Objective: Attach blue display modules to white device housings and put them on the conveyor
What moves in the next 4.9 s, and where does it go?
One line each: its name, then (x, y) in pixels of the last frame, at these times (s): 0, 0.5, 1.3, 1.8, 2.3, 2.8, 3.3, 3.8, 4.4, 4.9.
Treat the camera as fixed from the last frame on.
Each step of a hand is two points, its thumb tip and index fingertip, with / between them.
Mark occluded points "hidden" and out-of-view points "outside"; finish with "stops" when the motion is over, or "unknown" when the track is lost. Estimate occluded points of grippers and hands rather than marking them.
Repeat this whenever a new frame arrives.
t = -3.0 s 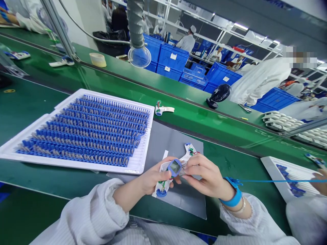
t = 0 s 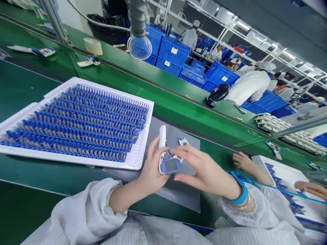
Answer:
white housing with blue display: (167, 158) (169, 185) (171, 181) (169, 178) (170, 176) (180, 169) (238, 166) stops
white housing with blue display: (183, 143) (183, 143) (183, 143) (183, 143) (183, 143) (183, 143) (185, 150) (174, 188) (174, 175) (167, 179)
left hand: (173, 168)/(169, 151) (173, 197)/(184, 180) (177, 188)/(184, 173) (173, 176)/(183, 167) (180, 189)/(179, 165) (183, 185)/(176, 154) (177, 171)/(176, 155) (178, 176)/(187, 174) (181, 193)/(182, 167) (173, 179)/(181, 167)
right hand: (177, 176)/(171, 159) (181, 184)/(173, 177) (185, 175)/(183, 175) (188, 179)/(185, 182) (181, 178)/(175, 177) (193, 168)/(187, 165) (201, 151)/(201, 149) (182, 177)/(170, 167) (182, 175)/(178, 171) (182, 179)/(177, 175)

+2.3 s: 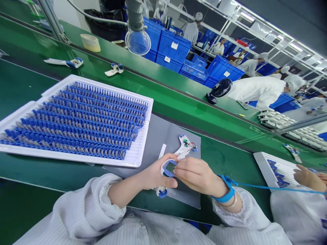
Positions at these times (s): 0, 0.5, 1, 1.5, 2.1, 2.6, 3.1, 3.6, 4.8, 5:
white housing with blue display: (167, 174) (178, 166) (239, 163) (239, 163) (239, 163) (239, 163) hidden hidden hidden hidden
white housing with blue display: (185, 147) (185, 147) (185, 148) (173, 185) (172, 173) (165, 177) (167, 181) (166, 178) (170, 168) (170, 166)
left hand: (178, 186)/(178, 163) (182, 183)/(176, 151) (176, 168)/(175, 153) (176, 174)/(186, 171) (180, 190)/(181, 165) (171, 177)/(181, 165) (177, 183)/(180, 171) (174, 172)/(180, 167) (181, 178)/(177, 161) (180, 177)/(177, 160)
right hand: (179, 175)/(174, 174) (192, 165)/(187, 162) (201, 148)/(201, 146) (180, 174)/(168, 165) (181, 172)/(177, 168) (181, 177)/(175, 172) (182, 168)/(182, 169) (186, 171)/(186, 178) (180, 175)/(175, 173) (180, 174)/(174, 173)

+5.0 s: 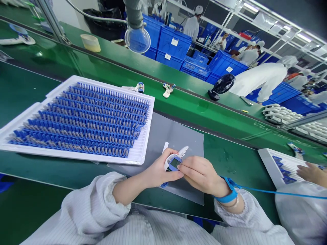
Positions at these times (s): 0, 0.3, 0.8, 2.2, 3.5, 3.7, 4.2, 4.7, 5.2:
white housing with blue display: (173, 163) (173, 162) (173, 162) (205, 159) (264, 165) (264, 165) hidden hidden hidden
white housing with blue display: (169, 89) (169, 89) (169, 89) (169, 89) (180, 99) (177, 107) (171, 163) (173, 157) (167, 174)
white housing with blue display: (135, 88) (135, 88) (135, 88) (135, 88) (174, 108) (172, 118) (172, 122) stops
left hand: (184, 174)/(180, 157) (185, 175)/(180, 155) (184, 175)/(179, 156) (187, 181)/(181, 154) (185, 178)/(186, 169) (183, 178)/(186, 169) (170, 150)/(175, 143) (177, 166)/(174, 145) (173, 172)/(181, 159)
right hand: (184, 171)/(178, 169) (184, 172)/(178, 169) (185, 172)/(179, 169) (213, 157)/(209, 157) (182, 106)/(184, 105) (184, 116)/(183, 111) (192, 153)/(180, 144) (180, 168)/(175, 160) (182, 171)/(177, 164)

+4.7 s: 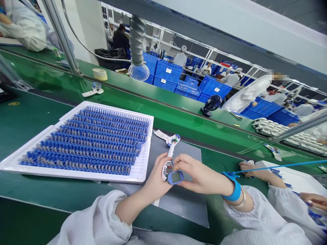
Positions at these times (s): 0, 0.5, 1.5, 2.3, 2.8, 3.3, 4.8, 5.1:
white housing with blue display: (171, 170) (166, 184) (172, 181) (176, 171) (175, 171) (174, 171) (234, 176) (234, 176)
white housing with blue display: (168, 138) (168, 138) (168, 138) (168, 138) (168, 138) (168, 138) (166, 152) (175, 185)
left hand: (175, 180)/(172, 160) (172, 184)/(179, 173) (177, 187)/(179, 177) (180, 190)/(178, 169) (179, 186)/(179, 172) (177, 188)/(178, 172) (175, 174)/(162, 151) (180, 201)/(183, 175)
right hand: (178, 181)/(174, 174) (180, 183)/(175, 177) (182, 178)/(179, 181) (181, 181)/(177, 182) (179, 183)/(174, 184) (179, 185)/(176, 185) (168, 159)/(169, 150) (185, 192)/(180, 181)

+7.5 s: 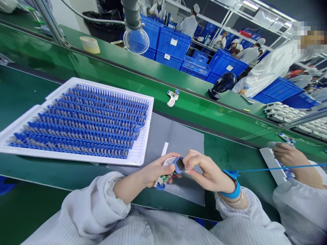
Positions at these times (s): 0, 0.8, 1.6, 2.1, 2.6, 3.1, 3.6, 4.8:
white housing with blue display: (169, 171) (174, 168) (173, 167) (180, 164) (273, 170) stops
white housing with blue display: (173, 97) (173, 97) (173, 97) (173, 97) (173, 97) (176, 98) (166, 153) (160, 166)
left hand: (175, 167)/(182, 160) (182, 183)/(182, 159) (183, 179)/(182, 159) (184, 177)/(178, 150) (185, 180)/(186, 167) (149, 136)/(166, 140) (176, 162)/(169, 140) (170, 159)/(178, 152)
right hand: (188, 169)/(189, 173) (185, 170)/(180, 171) (181, 172)/(177, 171) (187, 160)/(182, 158) (204, 120)/(207, 115) (188, 112)/(186, 114) (178, 168)/(170, 152) (179, 164)/(174, 161)

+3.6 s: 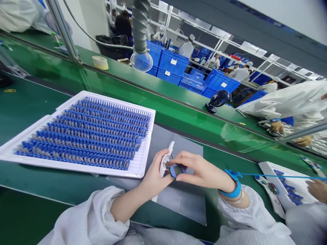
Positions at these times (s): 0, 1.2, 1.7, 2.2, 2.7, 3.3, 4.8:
white housing with blue display: (171, 165) (166, 177) (167, 178) (167, 175) (169, 179) (171, 178) (173, 175)
left hand: (176, 174)/(169, 152) (171, 172)/(178, 164) (175, 174)/(179, 168) (172, 169)/(176, 163) (177, 176)/(180, 170) (178, 175)/(179, 172) (178, 185)/(180, 168)
right hand: (178, 180)/(171, 164) (179, 176)/(175, 173) (183, 176)/(181, 174) (184, 172)/(183, 174) (181, 169)/(180, 170) (183, 171)/(181, 176) (181, 182)/(175, 183)

